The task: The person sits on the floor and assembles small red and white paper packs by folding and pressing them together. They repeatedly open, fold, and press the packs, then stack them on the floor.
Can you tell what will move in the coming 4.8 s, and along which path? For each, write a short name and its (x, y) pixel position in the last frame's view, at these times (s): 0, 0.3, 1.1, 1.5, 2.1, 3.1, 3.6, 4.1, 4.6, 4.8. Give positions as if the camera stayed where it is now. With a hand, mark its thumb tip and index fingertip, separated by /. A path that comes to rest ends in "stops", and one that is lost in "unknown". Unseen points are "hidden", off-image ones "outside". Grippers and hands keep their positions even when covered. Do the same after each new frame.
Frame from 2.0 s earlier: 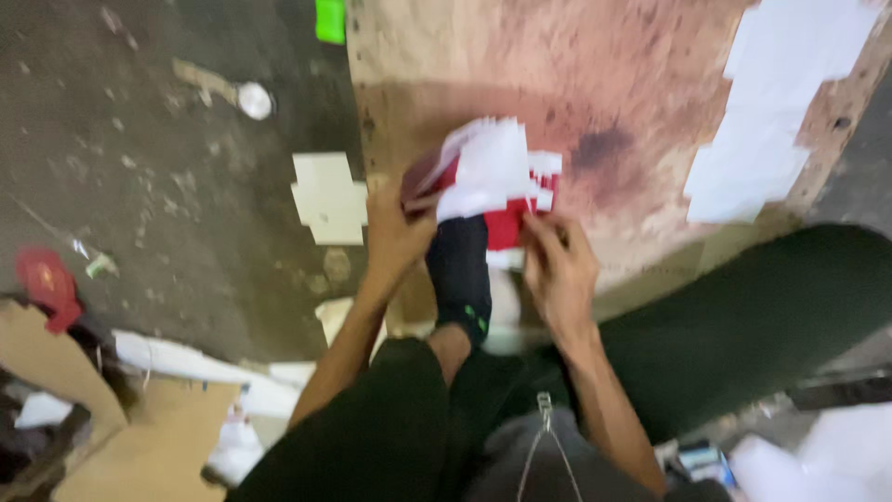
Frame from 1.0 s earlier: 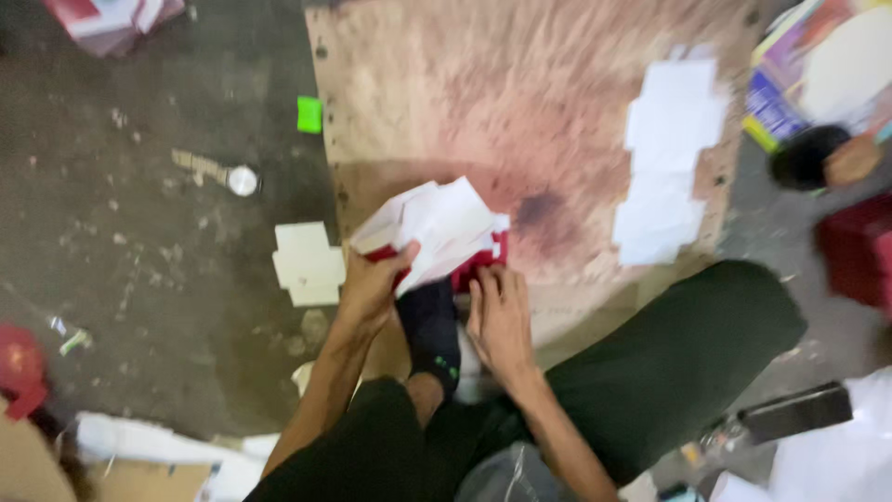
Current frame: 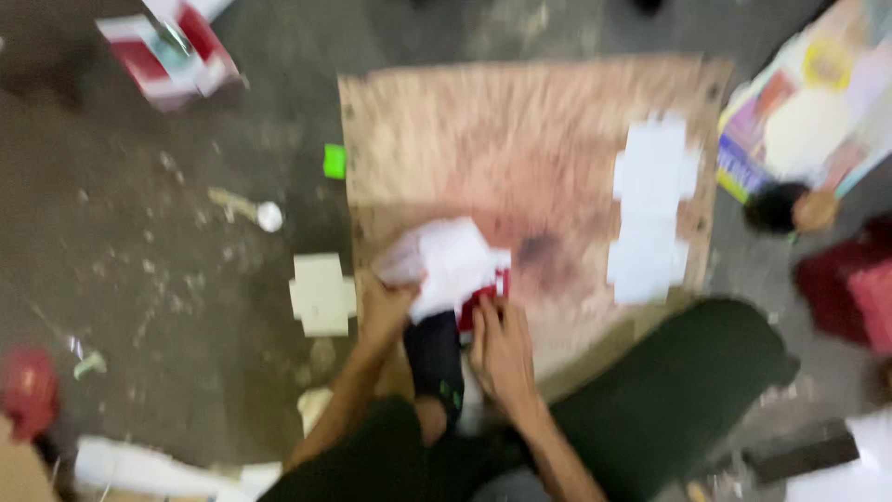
stack of red and white paper packs: (450, 268) (428, 258) (459, 264) (452, 241) (455, 275) (459, 253) (463, 254) (437, 240) (446, 248) (450, 247)
left hand: (427, 288)/(411, 278) (435, 296)/(424, 268) (443, 271)/(433, 243) (438, 255)/(432, 234) (440, 294)/(433, 280) (452, 269)/(444, 259) (421, 285)/(418, 258) (417, 261)/(414, 250) (434, 268)/(432, 255) (435, 266)/(426, 249)
right hand: (481, 320)/(486, 302) (467, 304)/(470, 294) (483, 288)/(486, 271) (481, 292)/(490, 273) (485, 314)/(486, 305) (489, 273)/(497, 277) (492, 349)/(496, 331) (476, 305)/(480, 289) (480, 311)/(486, 293) (477, 287)/(481, 272)

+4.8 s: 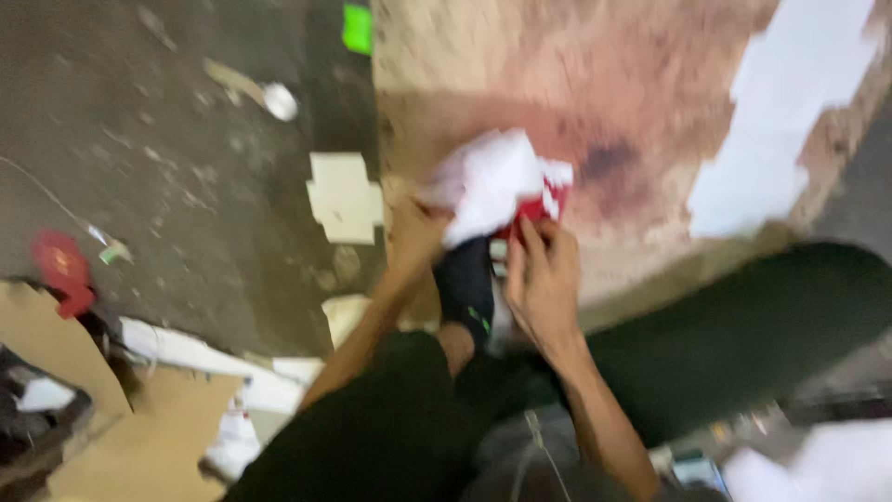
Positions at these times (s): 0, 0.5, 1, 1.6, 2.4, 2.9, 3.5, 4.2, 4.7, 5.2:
stack of red and white paper packs: (499, 188) (504, 184) (505, 181) (495, 211) (503, 196) (491, 190) (504, 200) (508, 180) (511, 197) (503, 197)
left hand: (477, 211)/(467, 184) (481, 238)/(472, 215) (479, 234)/(468, 220) (472, 230)/(469, 224) (477, 205)/(463, 178) (466, 215)/(467, 209) (487, 203)/(473, 172) (462, 200)/(450, 186) (470, 191)/(466, 180) (480, 202)/(458, 188)
right hand: (527, 245)/(535, 226) (525, 244)/(534, 224) (527, 237)/(535, 216) (518, 254)/(529, 230) (519, 233)/(527, 211) (515, 242)/(528, 216) (515, 230)/(523, 203) (508, 237)/(520, 214) (507, 228)/(525, 207) (529, 216)/(554, 215)

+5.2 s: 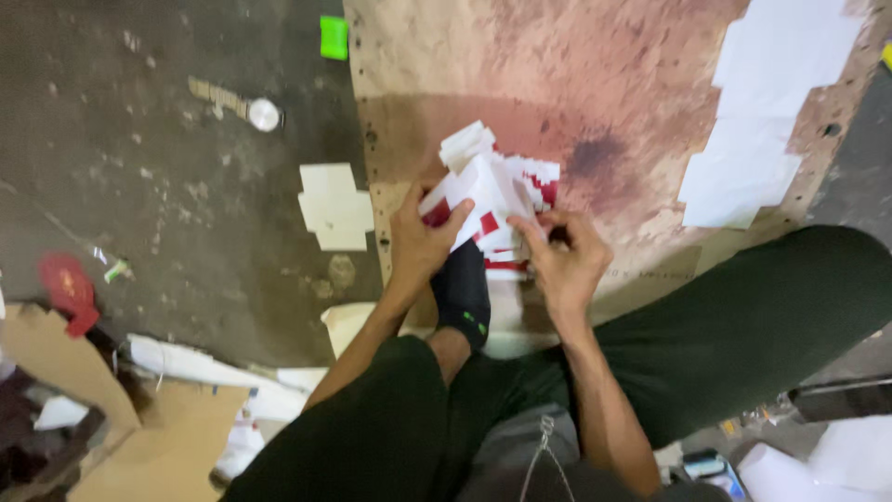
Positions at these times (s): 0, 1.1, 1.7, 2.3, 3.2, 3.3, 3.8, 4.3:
stack of red and white paper packs: (492, 195) (487, 200) (498, 193) (498, 197) (492, 177) (504, 209) (516, 218) (512, 214)
left hand: (469, 201)/(447, 189) (440, 203)/(436, 191) (461, 207)/(448, 199) (488, 240)/(472, 195) (501, 239)/(509, 189) (511, 243)/(499, 179) (482, 249)/(526, 164) (434, 173)/(416, 115)
right hand: (518, 213)/(543, 211) (529, 231)/(524, 203) (500, 234)/(509, 210) (516, 232)/(525, 220) (541, 147)/(561, 118) (548, 164)/(579, 136) (506, 234)/(563, 186) (519, 233)/(564, 162)

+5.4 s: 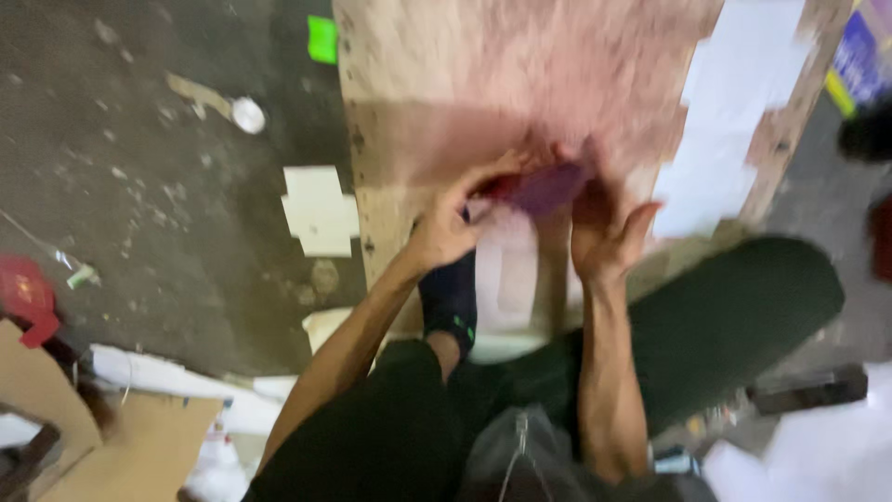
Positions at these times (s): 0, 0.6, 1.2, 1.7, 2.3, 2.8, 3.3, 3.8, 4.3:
stack of red and white paper packs: (534, 188) (527, 171) (532, 179) (492, 218) (494, 188) (491, 185) (489, 228) (493, 222) (493, 218)
left hand: (511, 225)/(507, 170) (536, 228)/(532, 149) (508, 213)/(524, 135) (509, 220)/(505, 189) (477, 235)/(485, 173) (513, 237)/(482, 164) (474, 203)/(479, 181) (478, 198)/(478, 169) (474, 195)/(481, 187)
right hand: (601, 218)/(574, 170) (648, 213)/(590, 134) (488, 296)/(524, 207) (532, 194)/(547, 158) (452, 272)/(498, 184) (534, 257)/(575, 189) (503, 225)/(550, 167) (494, 240)/(527, 198) (479, 241)/(515, 196)

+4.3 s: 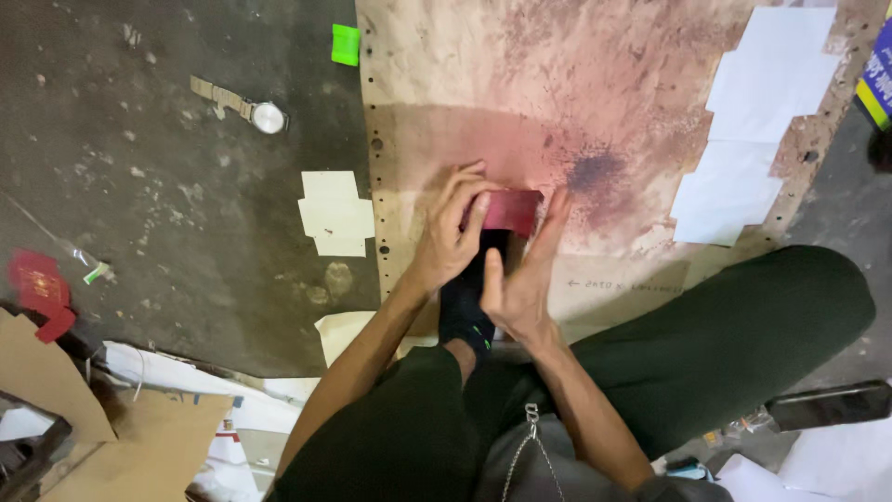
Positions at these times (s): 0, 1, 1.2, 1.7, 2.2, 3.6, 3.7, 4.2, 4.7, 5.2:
stack of red and white paper packs: (505, 211) (500, 196) (523, 176) (510, 205) (521, 198) (517, 135) (542, 127) (575, 101) (714, 55) (715, 54)
left hand: (485, 187)/(492, 178) (494, 211)/(496, 174) (486, 195)/(497, 166) (501, 211)/(507, 181) (503, 208)/(509, 181) (486, 159)/(501, 119) (481, 164)/(504, 124) (554, 112)/(571, 66) (702, 64)/(704, 37) (678, 87)/(726, 53)
right hand: (491, 234)/(527, 188) (530, 218)/(572, 145) (506, 225)/(558, 180) (521, 204)/(538, 173) (525, 199)/(539, 164) (537, 156)/(570, 93) (580, 119)/(647, 58) (653, 123)/(721, 69) (658, 98)/(778, 34) (649, 97)/(767, 52)

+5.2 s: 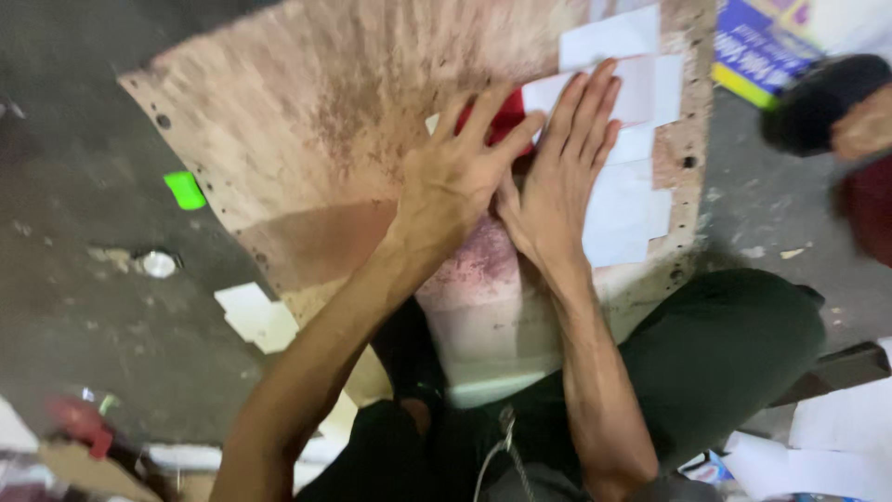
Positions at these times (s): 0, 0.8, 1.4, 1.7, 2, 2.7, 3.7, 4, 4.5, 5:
stack of red and white paper packs: (532, 109) (554, 145) (529, 154) (513, 147) (536, 157) (511, 153) (526, 140) (512, 155) (554, 147) (388, 130)
black dauber with wooden handle: (833, 112) (864, 69) (599, 135) (562, 144) (626, 145) (575, 104) (616, 136) (593, 116) (837, 124) (838, 159)
left hand: (503, 154)/(532, 113) (497, 195)/(527, 154) (532, 189)/(486, 97) (525, 186)/(489, 93) (530, 177)/(483, 93) (524, 191)/(480, 110) (521, 181)/(467, 95) (521, 182)/(473, 94) (523, 195)/(506, 161) (410, 131)/(365, 57)
right hand: (495, 156)/(586, 90) (872, 125)/outside (619, 162)/(684, 107) (546, 173)/(592, 117) (608, 143)/(659, 95) (555, 152)/(613, 99) (622, 134)/(695, 91) (575, 105)/(644, 51) (780, 146)/outside (503, 215)/(621, 112)

